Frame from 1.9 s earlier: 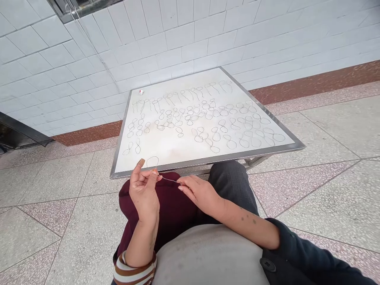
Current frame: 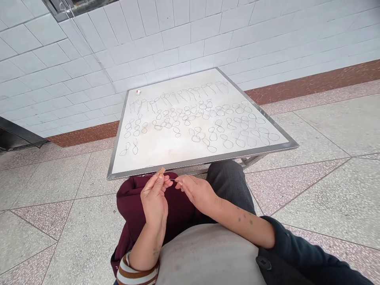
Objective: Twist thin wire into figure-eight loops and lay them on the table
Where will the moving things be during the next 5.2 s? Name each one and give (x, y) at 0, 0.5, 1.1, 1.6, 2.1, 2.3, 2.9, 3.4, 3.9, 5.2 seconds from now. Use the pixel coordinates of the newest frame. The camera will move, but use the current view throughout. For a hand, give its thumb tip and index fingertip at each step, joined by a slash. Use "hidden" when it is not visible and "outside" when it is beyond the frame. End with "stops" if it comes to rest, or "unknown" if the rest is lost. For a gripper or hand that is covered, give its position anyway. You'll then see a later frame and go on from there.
thin wire loop with twisted stem: (160, 174) (158, 174) (153, 180) (154, 183) (152, 182) (151, 182) (156, 180) (153, 175) (147, 169) (142, 112)
left hand: (162, 175)/(161, 171) (161, 174)/(160, 171) (171, 178)/(169, 171) (169, 180)/(167, 173) (168, 180)/(167, 175) (168, 181)/(166, 174) (171, 180)/(170, 174) (169, 177)/(169, 170) (161, 173)/(167, 169) (168, 175)/(176, 176)
right hand: (183, 184)/(176, 183) (185, 184)/(179, 184) (181, 185)/(176, 184) (181, 186)/(175, 189) (180, 189)/(175, 193) (181, 190)/(177, 193) (177, 193)/(177, 193) (177, 189)/(176, 191) (173, 187)/(172, 188) (150, 118)/(151, 119)

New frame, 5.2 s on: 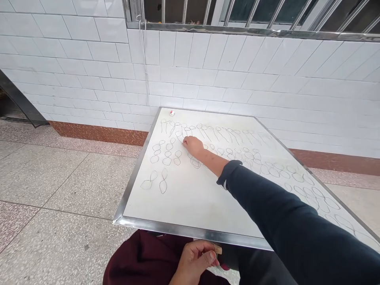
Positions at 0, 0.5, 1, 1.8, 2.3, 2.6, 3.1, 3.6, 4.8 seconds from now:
thin figure-eight wire loop: (163, 181) (164, 183) (180, 190) outside outside outside outside outside outside
left hand: (215, 251)/(221, 253) (216, 252)/(220, 252) (208, 256)/(210, 254) outside/(244, 257) outside/(260, 274) outside/(255, 273) outside/(243, 260) outside/(257, 264) outside/(256, 264)
right hand: (185, 144)/(184, 145) (165, 183)/(168, 183) (187, 193)/(184, 193) outside outside outside outside outside outside

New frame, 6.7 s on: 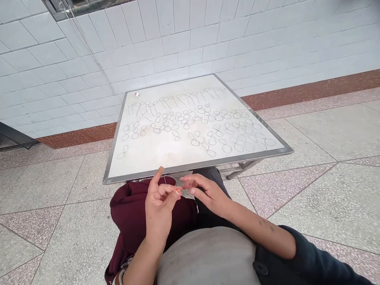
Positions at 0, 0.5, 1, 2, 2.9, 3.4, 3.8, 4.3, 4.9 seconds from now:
thin figure-eight wire loop: (175, 187) (188, 196) (191, 201) (192, 202) (190, 201) (190, 200) (191, 200) (193, 203) (168, 188)
left hand: (178, 189)/(161, 169) (185, 193)/(174, 176) (190, 198)/(175, 176) (190, 198)/(177, 176) (189, 194)/(176, 174) (188, 193)/(175, 175) (189, 194)/(176, 175) (191, 197)/(178, 176) (167, 186)/(153, 171)
right hand: (189, 189)/(181, 181) (188, 191)/(178, 182) (184, 192)/(178, 190) (184, 188)/(179, 190) (179, 187)/(176, 186) (187, 185)/(180, 186) (188, 185)/(179, 183) (188, 184)/(181, 186) (182, 201)/(178, 206)

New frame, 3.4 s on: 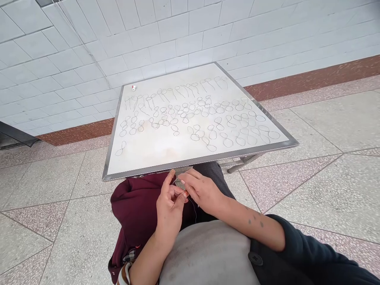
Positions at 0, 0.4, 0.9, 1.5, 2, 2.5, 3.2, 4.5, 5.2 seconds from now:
thin figure-eight wire loop: (189, 197) (189, 197) (191, 200) (166, 186) (153, 186) (163, 183) (163, 185) (158, 186) (152, 186)
left hand: (186, 191)/(173, 172) (187, 192)/(175, 172) (189, 194)/(176, 173) (165, 185)/(150, 169) (148, 182)/(132, 167) (163, 185)/(152, 168) (161, 183)/(147, 167) (154, 184)/(138, 168) (151, 185)/(132, 169)
right hand: (186, 183)/(178, 183) (187, 182)/(177, 181) (186, 182)/(180, 183) (180, 199)/(176, 203) (186, 193)/(183, 196) (174, 192)/(168, 194) (181, 194)/(178, 196) (182, 197)/(180, 201) (177, 195)/(174, 194)

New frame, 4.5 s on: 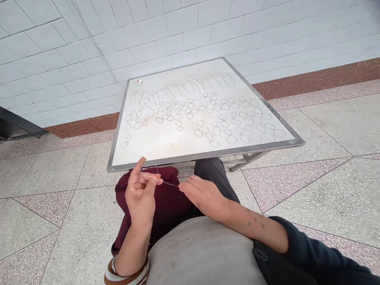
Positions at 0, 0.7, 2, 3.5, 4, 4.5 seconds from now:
thin figure-eight wire loop: (160, 177) (155, 177) (159, 174) (223, 86) (216, 84) (211, 83)
right hand: (184, 189)/(181, 193) (179, 186)/(175, 186) (176, 181)/(173, 183) (221, 90)/(224, 89) (216, 91)/(218, 89) (214, 88)/(213, 93)

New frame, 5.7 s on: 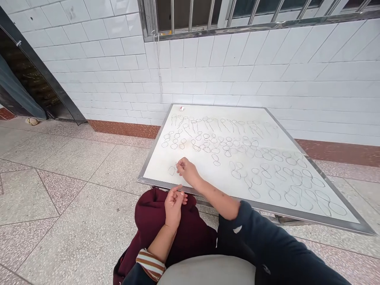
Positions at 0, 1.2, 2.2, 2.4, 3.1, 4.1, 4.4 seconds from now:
thin figure-eight wire loop: (175, 168) (224, 212) (232, 209) (231, 208) (209, 197) (207, 196) (206, 195)
left hand: (183, 191)/(183, 186) (219, 216)/(207, 193) (225, 206)/(215, 189) (227, 206)/(215, 189) (209, 195)/(191, 172) (210, 197)/(197, 176) (208, 197)/(194, 176)
right hand: (178, 164)/(178, 166) (225, 210)/(225, 212) (232, 207)/(232, 209) (233, 206)/(232, 208) (236, 213)/(234, 214) (217, 216)/(207, 212) (216, 219)/(207, 215)

